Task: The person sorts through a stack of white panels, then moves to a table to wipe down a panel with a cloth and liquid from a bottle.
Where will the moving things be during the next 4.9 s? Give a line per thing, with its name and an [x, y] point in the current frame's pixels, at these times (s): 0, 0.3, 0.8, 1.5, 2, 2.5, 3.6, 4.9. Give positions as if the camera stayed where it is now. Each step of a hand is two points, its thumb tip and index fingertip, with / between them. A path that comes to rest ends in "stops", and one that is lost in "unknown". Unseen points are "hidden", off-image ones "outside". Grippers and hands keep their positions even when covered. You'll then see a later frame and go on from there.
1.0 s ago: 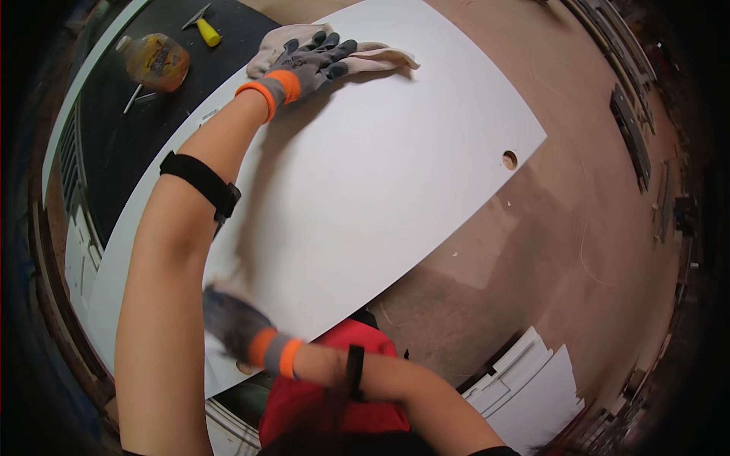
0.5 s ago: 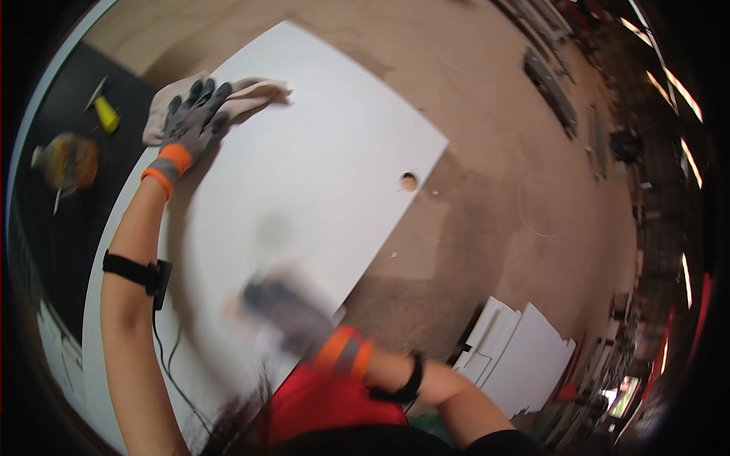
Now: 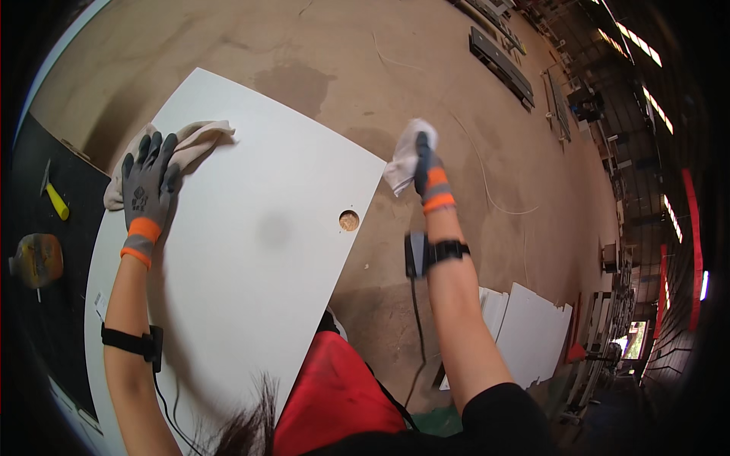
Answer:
beige cloth: [171, 154] [163, 161] [170, 158] [254, 284] outside outside [139, 411] [322, 445]
white-pink rag: [408, 154] [336, 188] [352, 146] [327, 200] outside [279, 381] [271, 406] outside
left hand: [166, 169]/[165, 140] [162, 175]/[157, 145] [169, 172]/[161, 146] [295, 320]/[297, 289] outside outside [147, 409]/[130, 400] outside
right hand: [409, 136]/[401, 146] [339, 201]/[349, 167] [343, 179]/[355, 141] [334, 207]/[328, 182] outside [293, 390]/[271, 366] [291, 411]/[262, 388] outside

